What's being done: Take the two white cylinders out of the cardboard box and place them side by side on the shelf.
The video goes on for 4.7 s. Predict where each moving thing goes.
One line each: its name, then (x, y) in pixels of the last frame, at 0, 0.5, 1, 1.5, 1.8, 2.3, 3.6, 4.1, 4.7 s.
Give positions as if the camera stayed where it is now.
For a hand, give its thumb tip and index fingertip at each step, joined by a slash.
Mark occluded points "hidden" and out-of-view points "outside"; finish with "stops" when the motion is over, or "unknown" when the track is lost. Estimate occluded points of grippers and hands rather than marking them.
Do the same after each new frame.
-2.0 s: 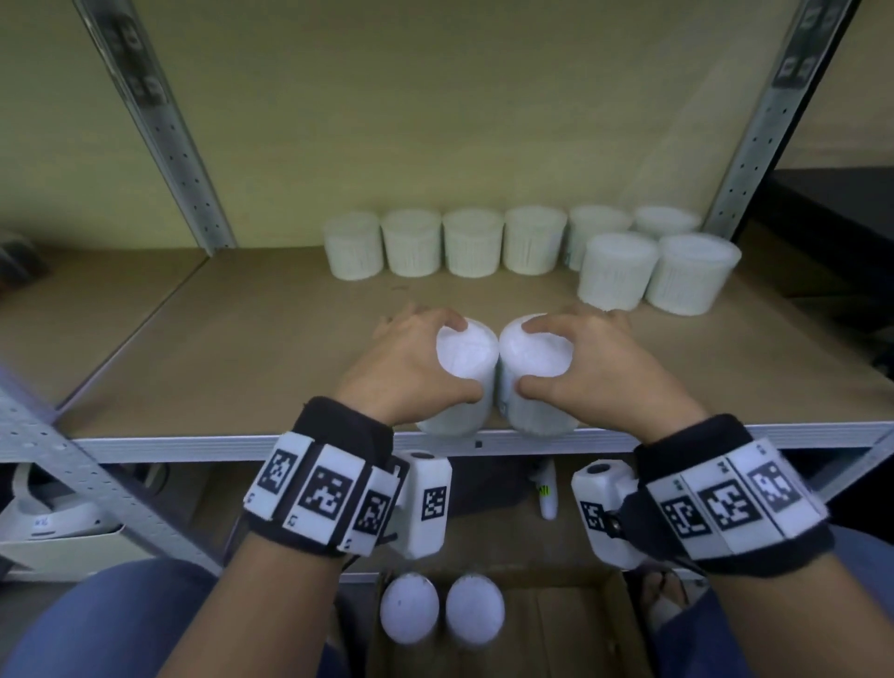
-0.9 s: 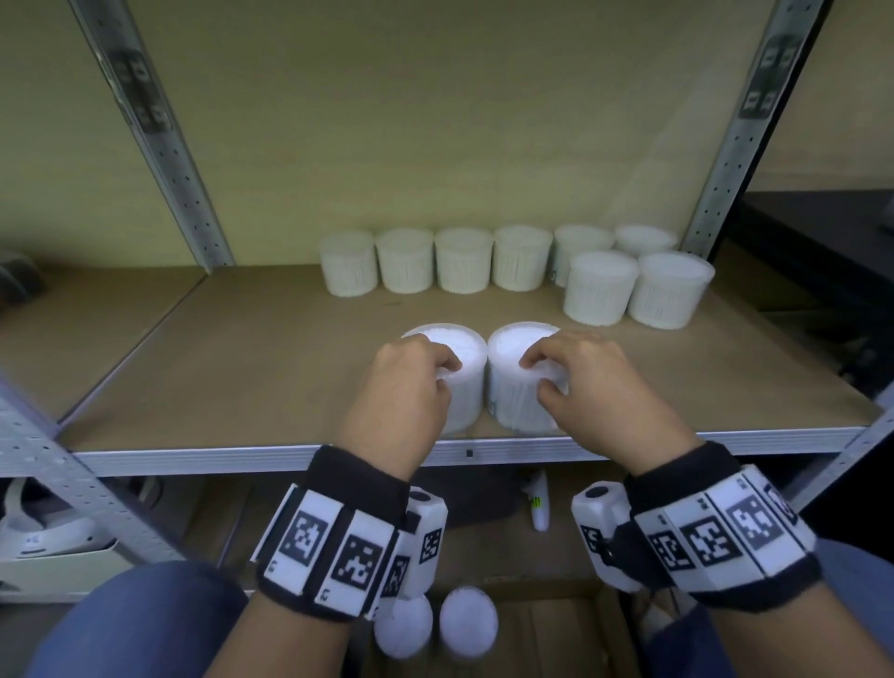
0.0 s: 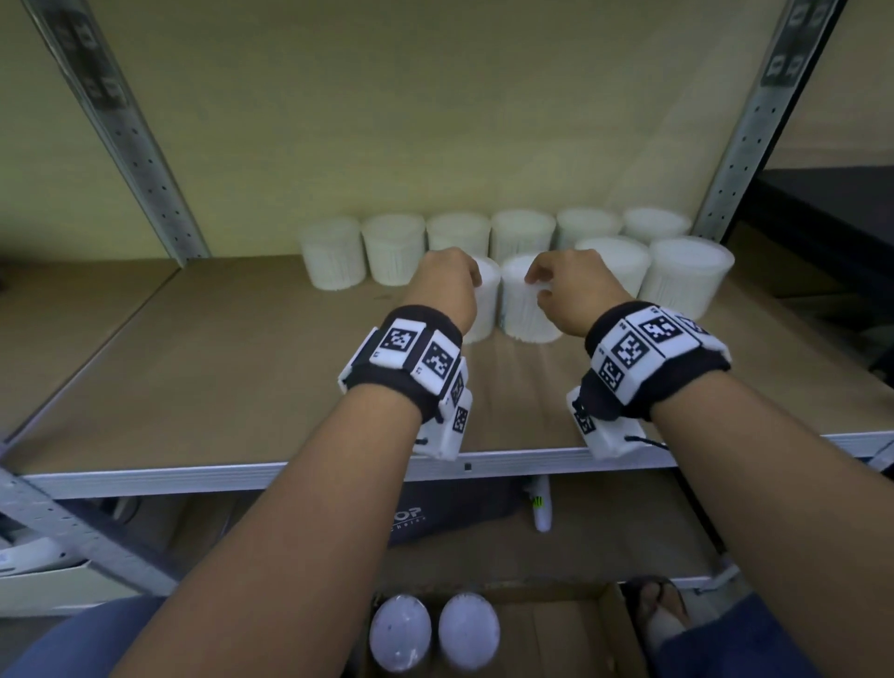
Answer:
white cylindrical tub: (478, 298) (478, 284) (480, 281) (468, 281) stops
white cylindrical tub: (528, 298) (528, 282) (526, 279) (537, 281) stops
white cylindrical tub: (401, 633) (401, 633) (401, 633) (401, 633) (401, 633) (407, 637) (420, 645) (410, 597) (373, 504)
white cylindrical tub: (469, 630) (469, 630) (469, 630) (469, 630) (469, 630) (467, 631) (467, 636) (460, 594) (471, 489)
left hand: (454, 285)/(474, 274) (457, 268)/(472, 261) (480, 281)/(474, 254) (464, 403)/(460, 373) (434, 557)/(432, 544) (403, 645)/(402, 606) outside/(415, 605) (408, 644)/(399, 544) (388, 554)/(375, 422)
right hand: (552, 290)/(529, 275) (551, 272)/(531, 262) (532, 292)/(531, 255) (517, 414)/(514, 399) (473, 548)/(480, 548) (484, 646)/(480, 611) (463, 673)/(453, 604) (442, 646)/(438, 552) (440, 561)/(430, 442)

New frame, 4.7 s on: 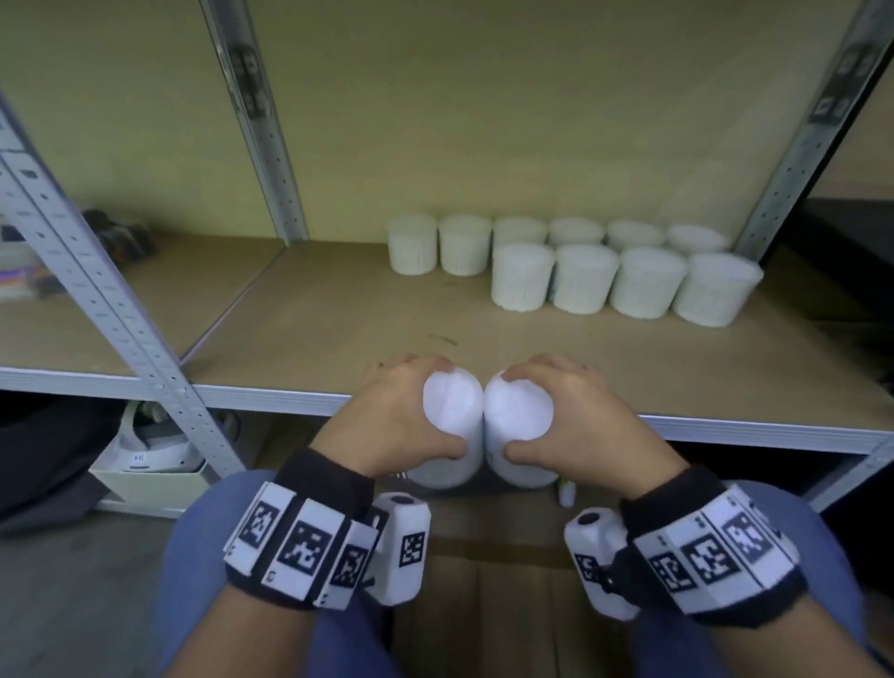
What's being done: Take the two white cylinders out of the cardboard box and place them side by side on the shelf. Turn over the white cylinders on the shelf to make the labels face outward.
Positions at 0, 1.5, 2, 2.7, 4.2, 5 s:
white cylindrical tub: (450, 424) (437, 350) (408, 304) (408, 267) (412, 261) (412, 261)
white cylindrical tub: (520, 426) (505, 352) (462, 305) (452, 270) (467, 267) (467, 267)
left hand: (466, 447)/(459, 363) (424, 353)/(443, 342) (392, 304)/(408, 297) (393, 263)/(405, 258) (686, 245)/(663, 229) (679, 262)/(655, 248)
right hand: (502, 454)/(497, 382) (523, 358)/(506, 341) (477, 304)/(466, 291) (474, 265)/(456, 256) (720, 246)/(735, 248) (710, 266)/(722, 254)

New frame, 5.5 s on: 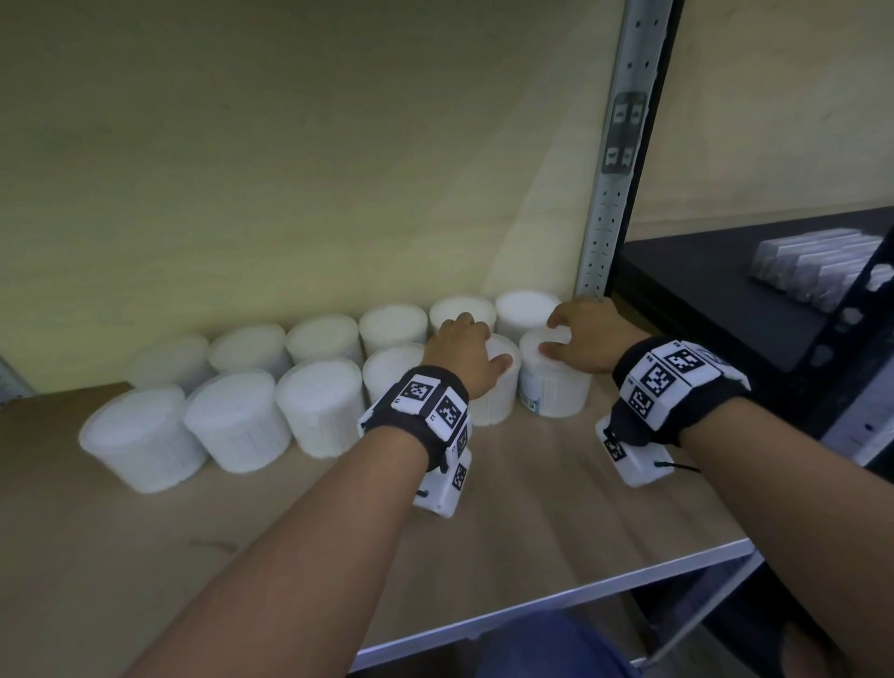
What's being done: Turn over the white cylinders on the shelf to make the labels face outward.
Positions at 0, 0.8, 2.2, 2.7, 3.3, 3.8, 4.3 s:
right hand: (539, 347)/(551, 324) (555, 357)/(538, 338) (526, 352)/(557, 333) (545, 347)/(545, 328) (541, 360)/(540, 332) stops

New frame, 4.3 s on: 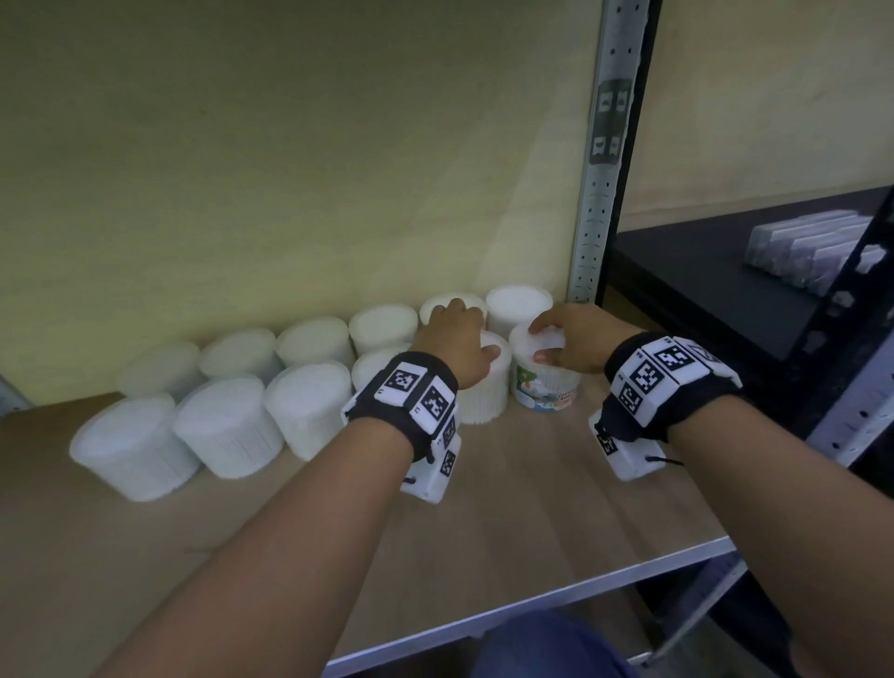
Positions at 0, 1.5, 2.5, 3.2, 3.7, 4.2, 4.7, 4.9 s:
white cylindrical tub: (481, 380) (481, 381) (479, 380) (479, 379) (480, 378) (490, 395) (526, 461) (540, 488)
white cylindrical tub: (543, 368) (547, 367) (549, 368) (547, 368) (546, 368) (560, 390) (621, 472) (645, 503)
left hand: (495, 348)/(480, 326) (498, 355)/(477, 333) (502, 356)/(482, 333) (494, 360)/(475, 335) (493, 358)/(474, 335) (505, 379)/(484, 354) (551, 449)/(522, 413) (569, 476)/(536, 436)
right hand: (533, 354)/(532, 327) (534, 354)/(534, 325) (534, 354)/(533, 325) (533, 354)/(533, 327) (532, 353)/(534, 326) (542, 373)/(545, 344) (597, 442)/(590, 401) (615, 468)/(606, 420)

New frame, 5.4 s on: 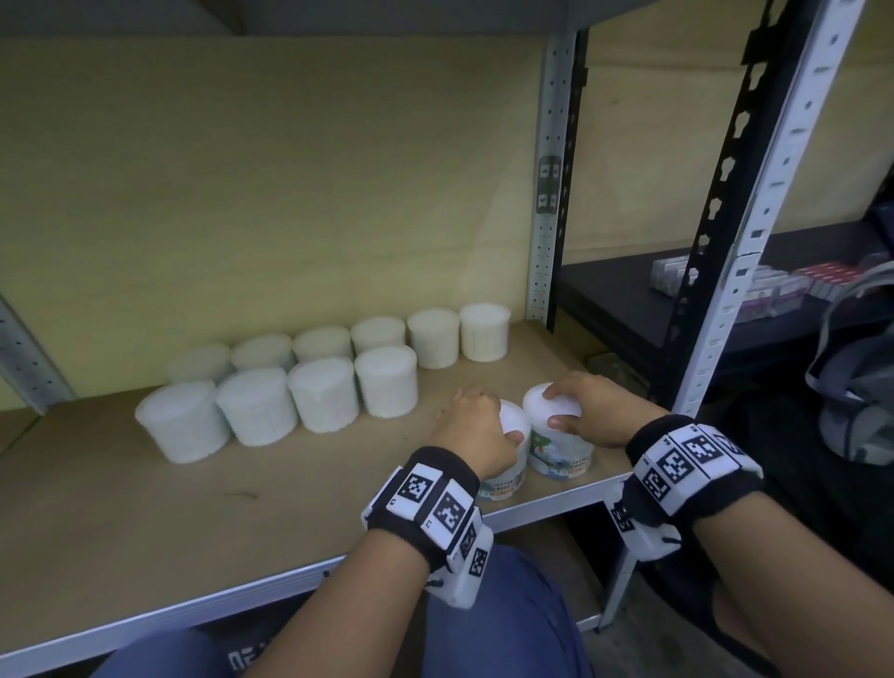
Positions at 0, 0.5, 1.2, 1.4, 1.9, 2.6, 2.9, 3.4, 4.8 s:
white cylindrical tub: (500, 452) (471, 461) stops
white cylindrical tub: (559, 432) (533, 395) stops
left hand: (519, 429)/(496, 406) (425, 382)/(415, 357) (324, 367)/(315, 350) (327, 374)/(317, 365) (331, 373)/(319, 359) stops
right hand: (547, 420)/(544, 392) (489, 377)/(488, 359) (364, 358)/(385, 345) (362, 365)/(390, 349) (372, 366)/(387, 349) (368, 368)/(395, 348) (393, 368)/(378, 349) (359, 369)/(389, 347) (370, 370)/(380, 343)

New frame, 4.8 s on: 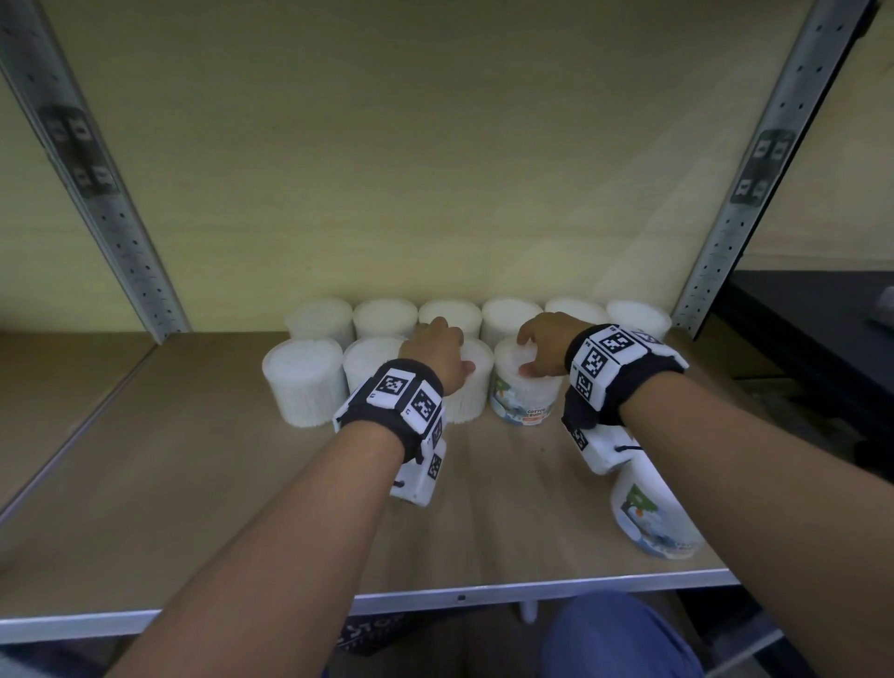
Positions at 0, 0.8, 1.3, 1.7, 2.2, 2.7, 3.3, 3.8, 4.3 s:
left hand: (470, 361)/(455, 339) (465, 354)/(475, 328) (481, 362)/(464, 335) (467, 356)/(470, 328) (478, 358)/(458, 336) (475, 348)/(461, 323) (469, 362)/(464, 336) (467, 364)/(465, 336) (468, 374)/(467, 344)
right hand: (517, 364)/(524, 333) (511, 359)/(528, 338) (515, 360)/(526, 339) (519, 366)/(522, 336) (519, 367)/(523, 340) (513, 357)/(522, 336) (513, 359)/(521, 340) (515, 366)/(522, 340) (517, 379)/(524, 351)

